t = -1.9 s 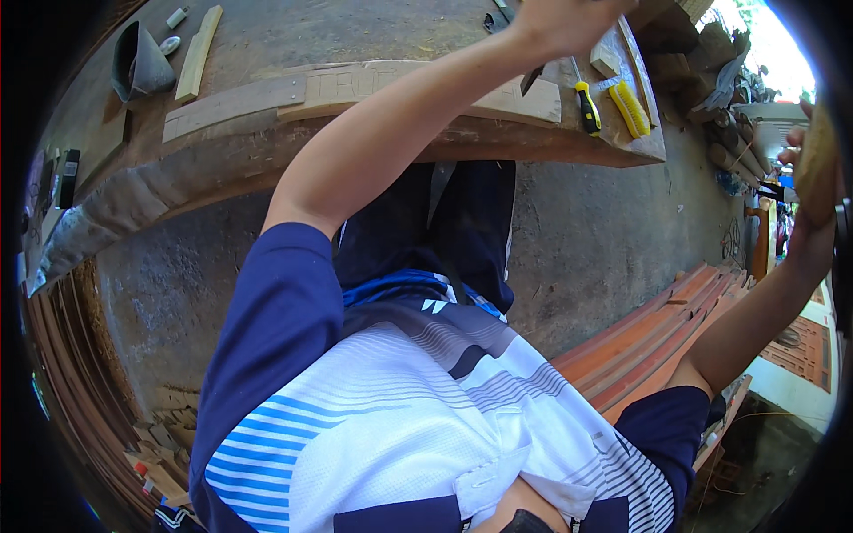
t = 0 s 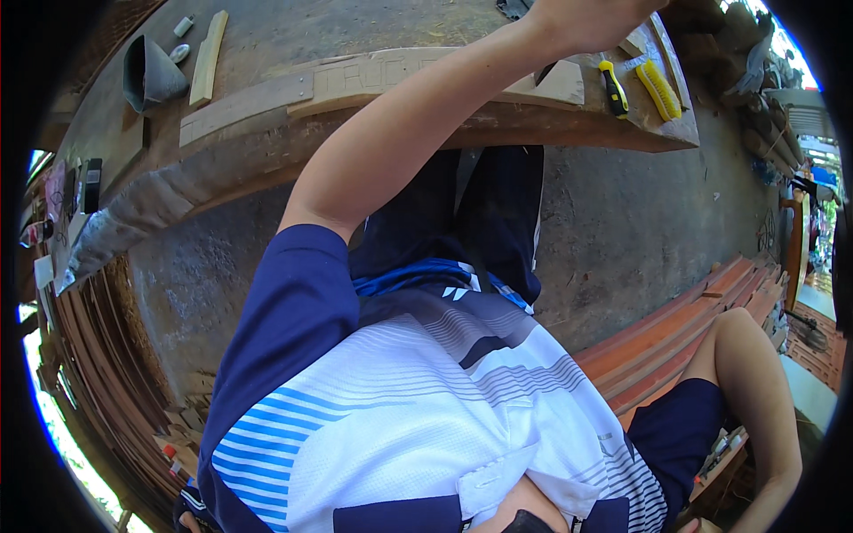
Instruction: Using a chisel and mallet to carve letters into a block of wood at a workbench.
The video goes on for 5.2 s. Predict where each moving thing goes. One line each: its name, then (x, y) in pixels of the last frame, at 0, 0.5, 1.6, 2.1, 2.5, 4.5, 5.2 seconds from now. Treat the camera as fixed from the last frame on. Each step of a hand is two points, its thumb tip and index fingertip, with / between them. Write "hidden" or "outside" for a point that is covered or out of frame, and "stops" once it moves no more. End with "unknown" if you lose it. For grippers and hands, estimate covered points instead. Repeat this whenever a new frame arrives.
chisel with dark wooden handle: (549, 67) (550, 48) (637, 14) outside (663, 11) (664, 21) outside
yellowish wooden block mallet: hidden hidden (723, 509) (747, 508) hidden hidden (699, 129)
left hand: outside outside outside outside (682, 17)/(664, 1) (678, 31)/(669, 9) unknown

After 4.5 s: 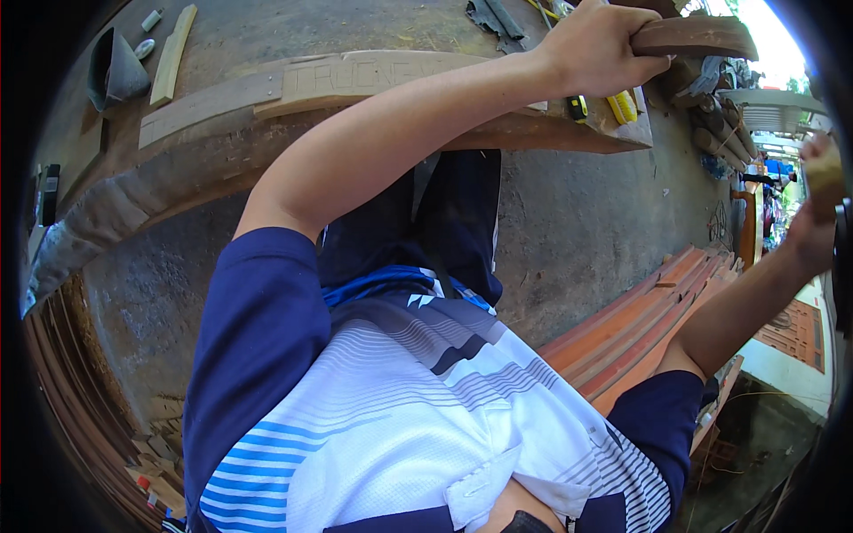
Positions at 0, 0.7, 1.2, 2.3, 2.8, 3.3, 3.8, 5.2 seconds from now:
chisel with dark wooden handle: (637, 40) outside (569, 3) outside (611, 14) (636, 16) (623, 43) (621, 44)
yellowish wooden block mallet: hidden (659, 135) (640, 151) (640, 153) (807, 127) hidden hidden hidden
left hand: (649, 50)/(643, 29) outside outside outside (647, 7)/(630, 10) (668, 15)/(647, 19) (652, 48)/(631, 45) (648, 50)/(626, 50)

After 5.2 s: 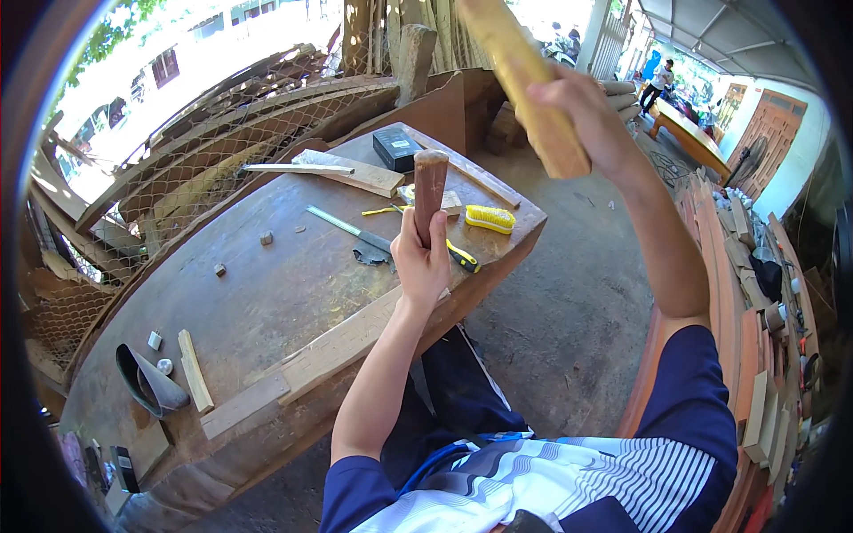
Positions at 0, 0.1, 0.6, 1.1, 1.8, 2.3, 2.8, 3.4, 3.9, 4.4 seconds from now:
chisel with dark wooden handle: (426, 227) (432, 231) (390, 211) (326, 243) (389, 236) (406, 242) (407, 239) (396, 241) (419, 237) (415, 225)
yellowish wooden block mallet: (526, 83) (484, 138) (549, 170) (538, 247) (530, 267) (533, 272) (534, 271) (531, 270) (570, 200) (519, 158)
left hand: (440, 212)/(434, 223) (444, 215)/(437, 227) (398, 194)/(401, 199) (306, 209)/(317, 219) (405, 207)/(403, 228) (430, 228)/(423, 248) (433, 225)/(425, 246) (420, 224)/(414, 247) (441, 228)/(431, 253) (442, 222)/(437, 240)
right hand: (511, 111)/(510, 121) (499, 152)/(498, 150) (540, 169)/(531, 140) (539, 252)/(528, 241) (530, 269)/(520, 265) (534, 272)/(521, 271) (534, 273)/(523, 271) (532, 274)/(521, 270) (562, 220)/(547, 187) (531, 151)/(509, 108)

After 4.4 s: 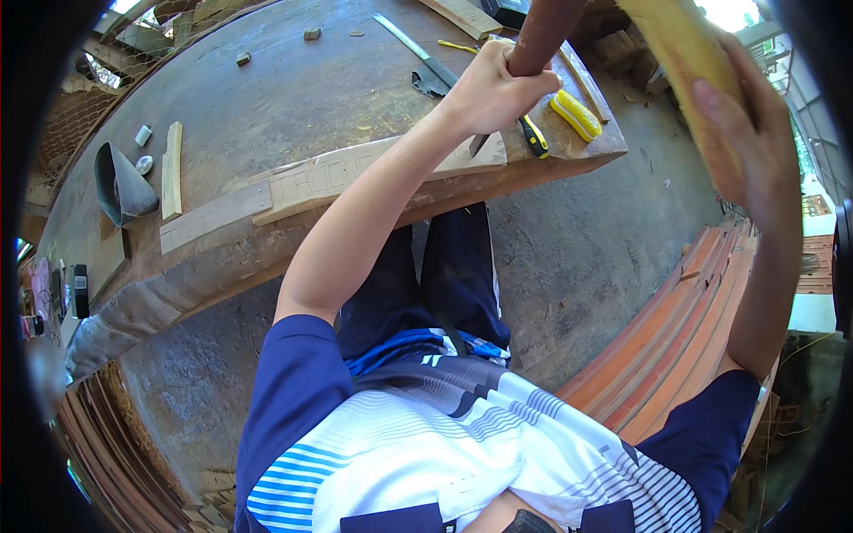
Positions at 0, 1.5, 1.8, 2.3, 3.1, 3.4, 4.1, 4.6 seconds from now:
chisel with dark wooden handle: (522, 67) (480, 36) (503, 49) (498, 96) (486, 114) (484, 112) (487, 101) (486, 92)
yellowish wooden block mallet: (693, 80) (644, 159) (640, 175) (649, 189) (638, 197) (635, 198) (627, 195) (624, 190)
left hand: (559, 82)/(541, 97) (521, 29)/(485, 46) (548, 43)/(534, 65) (552, 53)/(533, 74) (548, 56)/(526, 80) (547, 50)/(529, 73) (539, 45)/(526, 71) (533, 50)/(521, 71)
right hand: (714, 85)/(709, 31) (652, 174)/(641, 139) (647, 188)/(634, 158) (658, 194)/(647, 168) (647, 201)/(638, 175) (643, 204)/(636, 177) (634, 201)/(626, 175) (631, 196)/(623, 169)

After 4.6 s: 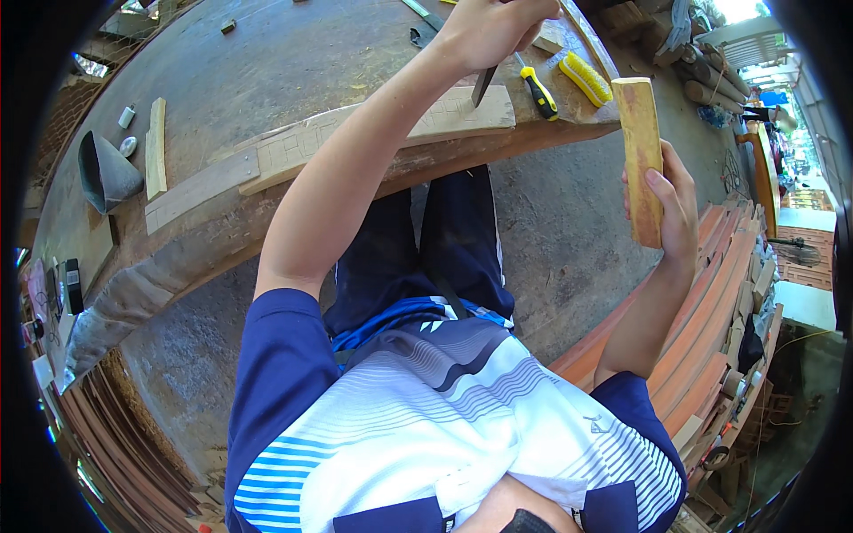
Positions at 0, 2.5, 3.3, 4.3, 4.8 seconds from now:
chisel with dark wooden handle: (494, 47) (543, 15) (500, 2) (514, 11) (517, 7)
yellowish wooden block mallet: (641, 160) hidden (713, 61) hidden (723, 5)
left hand: (548, 4)/(535, 25) (585, 32)/(565, 49) (543, 10)/(530, 28) (555, 15)/(541, 41) (558, 11)/(531, 28)

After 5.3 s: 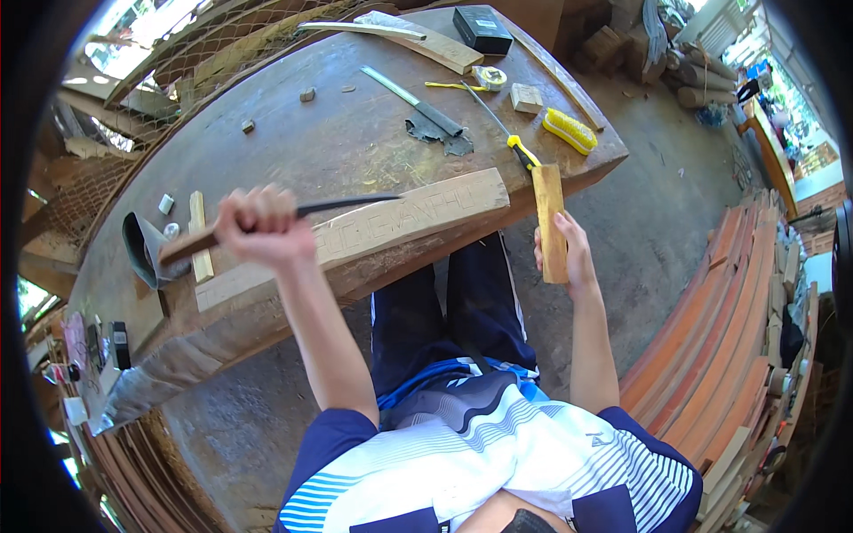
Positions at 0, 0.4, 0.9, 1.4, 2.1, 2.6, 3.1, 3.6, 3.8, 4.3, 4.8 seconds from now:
chisel with dark wooden handle: (273, 220) (255, 259) (404, 101) (447, 91) (409, 91) (440, 93) (425, 91) (433, 91) (421, 88) (432, 91) (432, 89)
yellowish wooden block mallet: (550, 223) (502, 237) (525, 248) (530, 254) (531, 258) (529, 260) (530, 258) (543, 239) (584, 195) (573, 208) (572, 198)
left hand: (223, 198)/(247, 228) (196, 247)/(224, 274) (419, 97)/(413, 79) (481, 84)/(462, 101) (440, 65)/(432, 90) (476, 79)/(463, 97) (462, 78)/(438, 102) (470, 81)/(441, 105) (460, 77)/(439, 104) (471, 81)/(438, 107) (471, 83)/(448, 110)
right hand: (555, 215)/(542, 215) (500, 233)/(503, 229) (523, 249)/(520, 242) (530, 254)/(527, 246) (531, 257)/(528, 250) (528, 260)/(526, 253) (527, 258)/(526, 251) (542, 239)/(540, 230) (581, 200)/(575, 186) (571, 210)/(568, 196) (571, 201)/(569, 183)

